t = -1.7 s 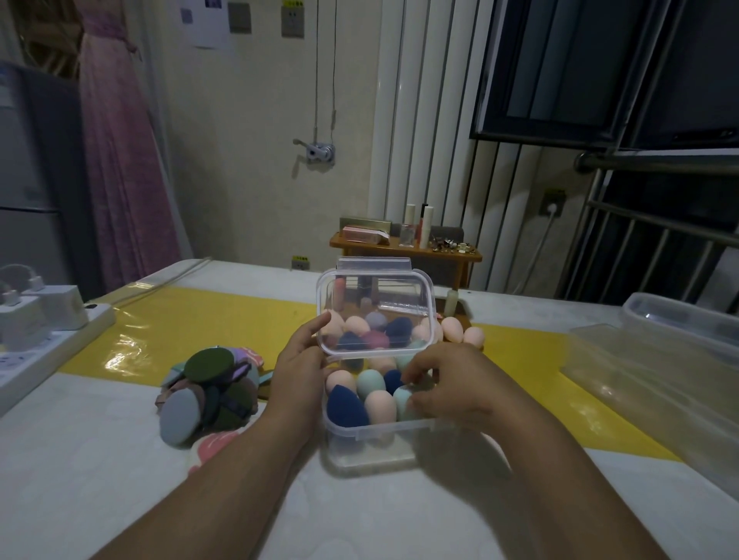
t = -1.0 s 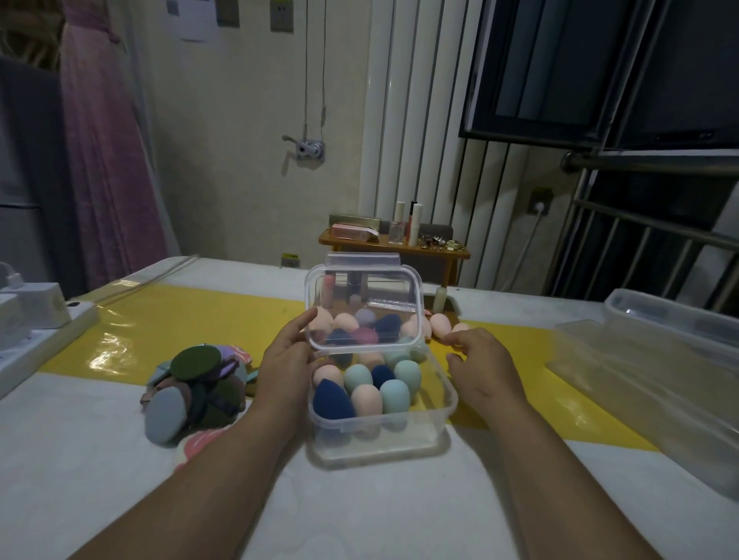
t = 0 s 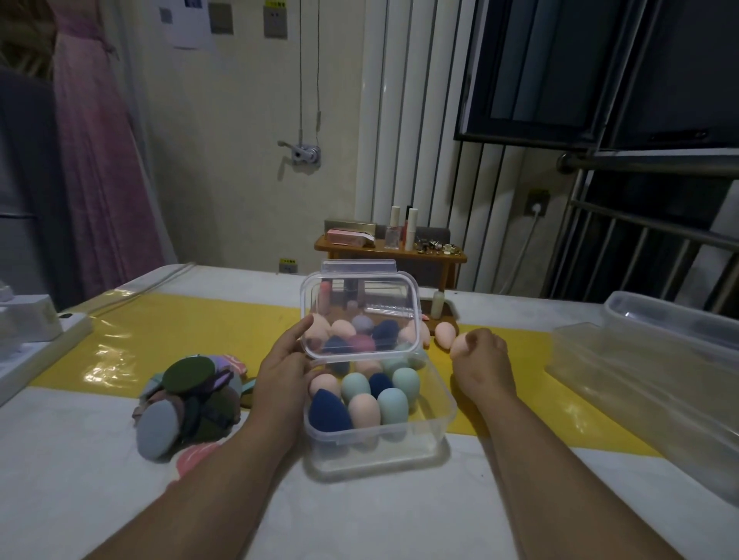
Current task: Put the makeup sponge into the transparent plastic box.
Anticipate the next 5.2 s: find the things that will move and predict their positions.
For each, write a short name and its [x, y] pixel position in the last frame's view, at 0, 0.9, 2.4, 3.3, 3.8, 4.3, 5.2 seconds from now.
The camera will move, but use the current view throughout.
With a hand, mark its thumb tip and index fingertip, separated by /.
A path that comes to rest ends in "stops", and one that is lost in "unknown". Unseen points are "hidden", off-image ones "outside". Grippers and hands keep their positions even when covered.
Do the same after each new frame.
pale pink makeup sponge: [461, 345] [424, 379] [412, 402] [415, 396] stops
pale pink makeup sponge: [445, 335] [445, 335] [445, 335] [445, 335] [444, 332] [453, 321] [333, 403]
right hand: [465, 350]/[469, 338] [420, 374]/[420, 368] [414, 393]/[408, 386] [459, 365]/[448, 331] [436, 355]/[434, 332] [452, 318]/[461, 324] [323, 398]/[316, 389]

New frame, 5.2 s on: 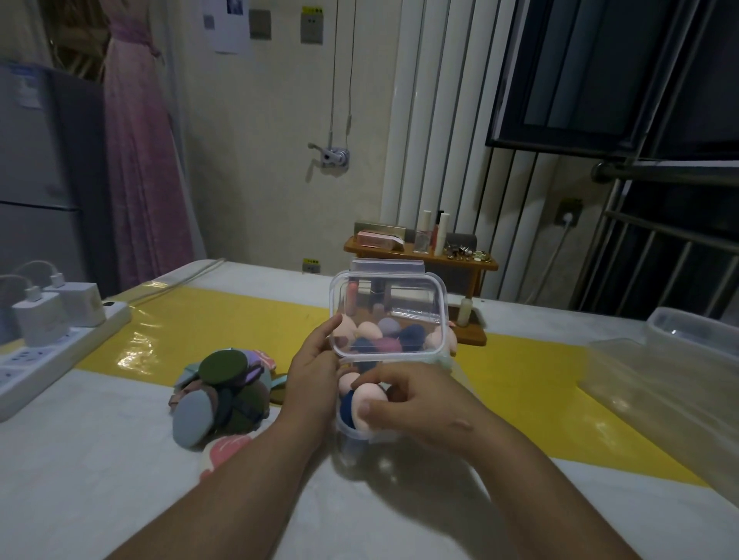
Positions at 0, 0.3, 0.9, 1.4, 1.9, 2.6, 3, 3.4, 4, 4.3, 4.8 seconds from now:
pale pink makeup sponge: [369, 405] [371, 411] [359, 436] [359, 442] [355, 435] stops
mint green makeup sponge: hidden hidden hidden hidden hidden [437, 357] [463, 360] [464, 341] [393, 408] [390, 425] [389, 435]
left hand: [338, 352]/[348, 315] [338, 351]/[348, 315] [336, 352]/[343, 314] [340, 353]/[346, 315] [335, 356]/[344, 315] [321, 351]/[333, 311] [327, 354]/[338, 312] stops
right hand: [355, 400]/[348, 390] [355, 408]/[354, 399] [352, 418]/[367, 423] [353, 417]/[360, 409] [377, 360]/[374, 372] [435, 367]/[436, 340] [452, 367]/[469, 364] [453, 342]/[457, 329] [379, 409]/[377, 399] [379, 396]/[372, 406] [376, 418]/[381, 420]

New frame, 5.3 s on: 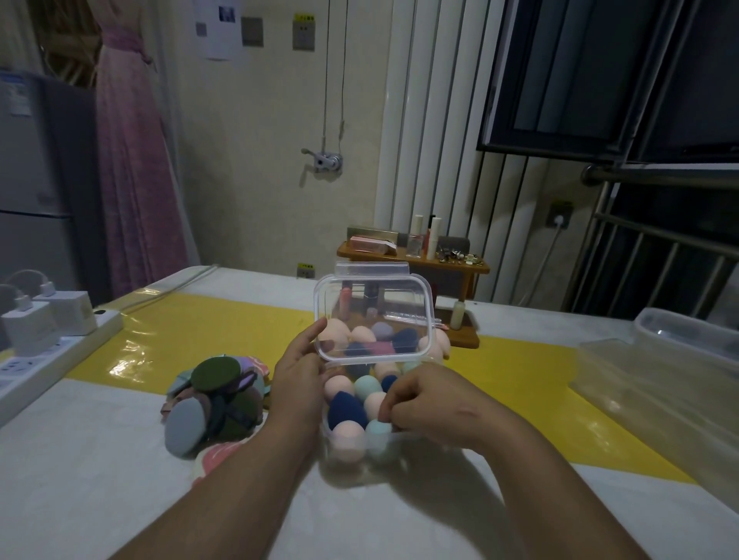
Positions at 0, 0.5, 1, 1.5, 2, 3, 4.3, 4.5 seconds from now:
mint green makeup sponge: hidden hidden hidden [447, 360] [427, 372] [411, 436] stops
right hand: [389, 407]/[376, 417] [439, 353]/[429, 342] [435, 387]/[419, 358] [454, 379]/[446, 348] [421, 366]/[414, 346] [414, 423]/[391, 420] [424, 408]/[412, 407] [440, 375]/[426, 374]

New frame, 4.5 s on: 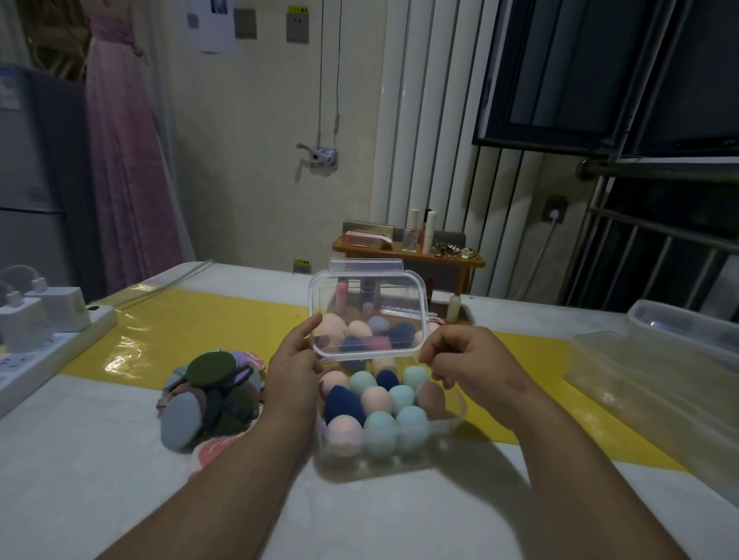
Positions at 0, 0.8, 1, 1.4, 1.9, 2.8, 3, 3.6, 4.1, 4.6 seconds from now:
pale pink makeup sponge: [432, 336] [432, 336] [429, 337] [442, 352] [442, 384] [431, 416] [431, 418] [432, 424] stops
right hand: [436, 367]/[422, 366] [416, 365]/[416, 347] [418, 337]/[422, 345] [437, 349]/[444, 340] [433, 376]/[430, 384] [418, 414]/[425, 397] [409, 417]/[426, 401] [424, 423]/[433, 401] [430, 423]/[443, 414] [427, 421]/[437, 401]

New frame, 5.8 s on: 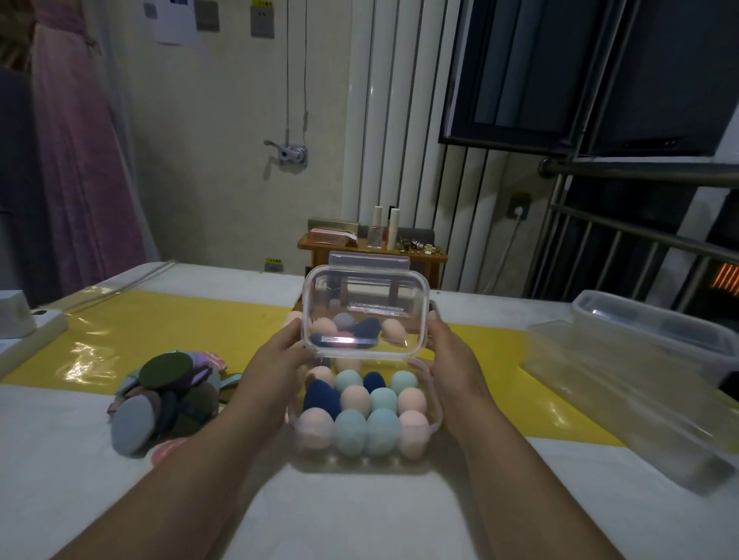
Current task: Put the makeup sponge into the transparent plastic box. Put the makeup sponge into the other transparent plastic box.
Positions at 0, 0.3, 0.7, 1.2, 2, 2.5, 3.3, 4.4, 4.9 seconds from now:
clear plastic box with hinged lid: [365, 405] [366, 405] [367, 405] [367, 406] [364, 407] [383, 405] [473, 362] [482, 358] [482, 358]
left hand: [319, 340]/[332, 320] [284, 312]/[314, 315] [309, 342]/[322, 339] [319, 378]/[339, 369] [336, 442]/[340, 371] [339, 376]/[323, 355] [441, 370]/[430, 331] [571, 342]/[553, 285] [590, 340]/[583, 289]
right hand: [425, 311]/[399, 320] [462, 307]/[423, 323] [422, 358]/[406, 353] [405, 376]/[392, 363] [391, 457]/[379, 365] [432, 443]/[408, 370] [509, 361]/[499, 345] [684, 355]/[693, 328] [682, 371]/[703, 327]

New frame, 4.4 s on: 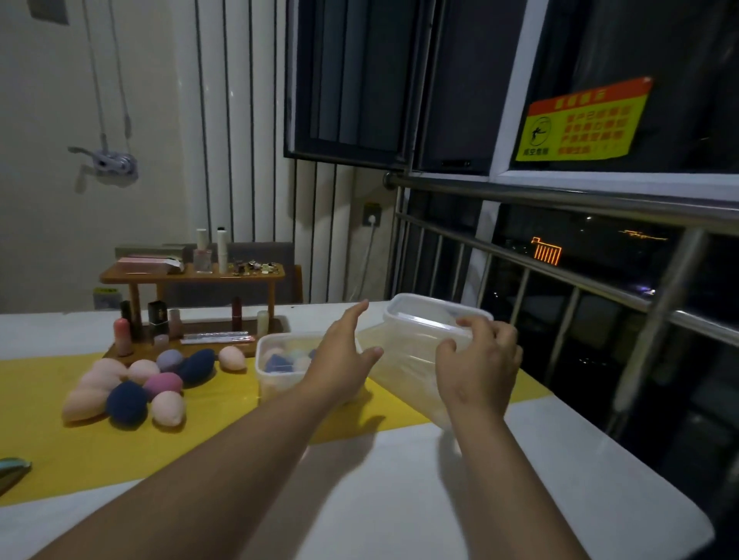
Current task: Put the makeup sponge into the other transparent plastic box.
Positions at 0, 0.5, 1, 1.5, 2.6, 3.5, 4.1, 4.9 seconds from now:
clear plastic box with hinged lid: [433, 331] [428, 337] [294, 354] [198, 419] [185, 462] [194, 472] [235, 462] [259, 452]
left hand: [381, 346]/[365, 297] [395, 341]/[388, 297] [266, 370]/[255, 330] [166, 460]/[150, 420] [154, 448]/[158, 405] [137, 434]/[157, 409] [191, 431]/[184, 368] [165, 401]/[175, 368]
right hand: [452, 343]/[458, 321] [456, 355]/[467, 317] [316, 378]/[336, 340] [227, 447]/[253, 406] [218, 444]/[231, 400] [260, 386]/[266, 390] [289, 374]/[286, 332] [252, 421]/[241, 403]

